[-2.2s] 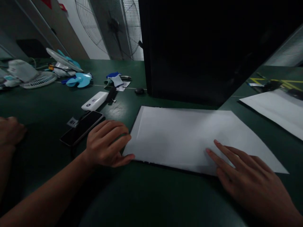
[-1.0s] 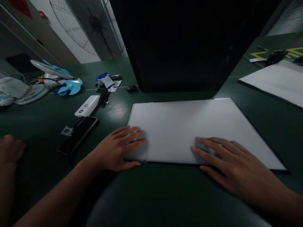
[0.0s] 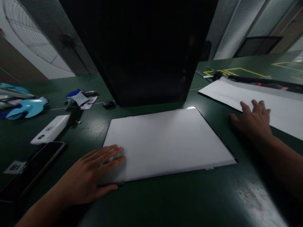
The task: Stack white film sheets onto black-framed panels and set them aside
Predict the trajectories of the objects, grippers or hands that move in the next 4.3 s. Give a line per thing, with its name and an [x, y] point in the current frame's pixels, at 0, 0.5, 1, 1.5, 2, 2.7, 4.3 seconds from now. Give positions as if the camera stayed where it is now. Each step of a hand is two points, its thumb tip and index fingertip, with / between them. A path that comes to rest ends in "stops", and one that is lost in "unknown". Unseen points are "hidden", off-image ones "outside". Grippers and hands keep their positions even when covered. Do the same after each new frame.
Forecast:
white film sheet: [260, 104] [271, 110] [264, 107] [224, 123] [174, 143] [158, 142] [141, 146]
left hand: [112, 182]/[125, 158] [111, 180]/[124, 157] [111, 183]/[124, 158] [112, 184]/[124, 158] [102, 170]/[112, 162] [109, 151]/[106, 137] [110, 152]/[107, 137]
right hand: [229, 111]/[240, 104] [233, 109]/[236, 110] [248, 104]/[250, 110] unknown

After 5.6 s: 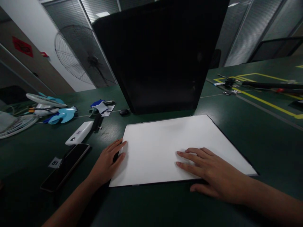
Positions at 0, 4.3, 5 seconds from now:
right hand: [192, 186]/[176, 164] outside unknown

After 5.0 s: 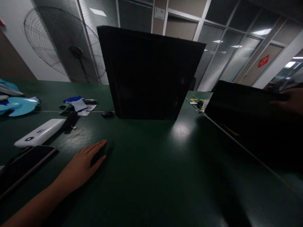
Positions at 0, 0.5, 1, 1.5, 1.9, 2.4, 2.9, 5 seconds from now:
black-framed panel: hidden hidden [162, 168] [139, 152] [143, 146] [145, 143] [151, 158] [153, 157]
frosted film sheet: hidden hidden [218, 128] [218, 128] [218, 128] [218, 128] [218, 128] [232, 130]
left hand: [104, 156]/[105, 141] [104, 157]/[105, 142] [93, 146]/[99, 140] [103, 159]/[107, 147] [104, 163]/[110, 145] [103, 155]/[107, 146] [101, 154]/[101, 152] unknown

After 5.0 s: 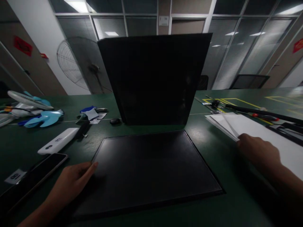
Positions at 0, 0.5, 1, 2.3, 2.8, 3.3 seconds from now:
frosted film sheet: [263, 136] [222, 166] [150, 176] [154, 166] stops
white film sheet: hidden [251, 136] [251, 136] hidden hidden [175, 169]
right hand: [237, 142]/[240, 146] [195, 174]/[181, 163] [168, 222]/[151, 192] unknown

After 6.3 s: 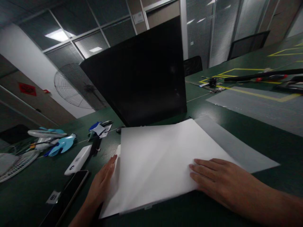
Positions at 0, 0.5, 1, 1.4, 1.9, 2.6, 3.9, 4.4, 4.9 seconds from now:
frosted film sheet: [178, 161] [155, 173] [172, 162] [168, 165] [164, 161] [165, 163] [165, 163] [165, 163] hidden
clear glossy film sheet: [265, 108] [265, 108] [265, 108] [265, 108] [265, 108] [265, 108] [206, 114] [188, 141] [173, 162]
right hand: [203, 183]/[189, 177] [200, 194]/[183, 185] [198, 194]/[180, 179] [201, 199]/[178, 181] [201, 185]/[183, 169] [225, 116]/[226, 105] [225, 124]/[222, 111] unknown

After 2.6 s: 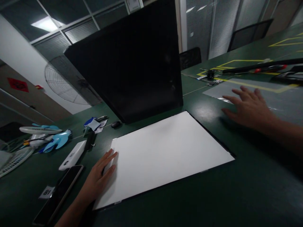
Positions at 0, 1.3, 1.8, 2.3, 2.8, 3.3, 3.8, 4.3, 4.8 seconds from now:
clear glossy film sheet: [260, 98] [204, 101] [188, 127] [170, 154] [170, 157] [160, 155] [160, 154] [156, 154] [155, 154]
right hand: [221, 108]/[223, 96] [220, 115]/[218, 102] unknown

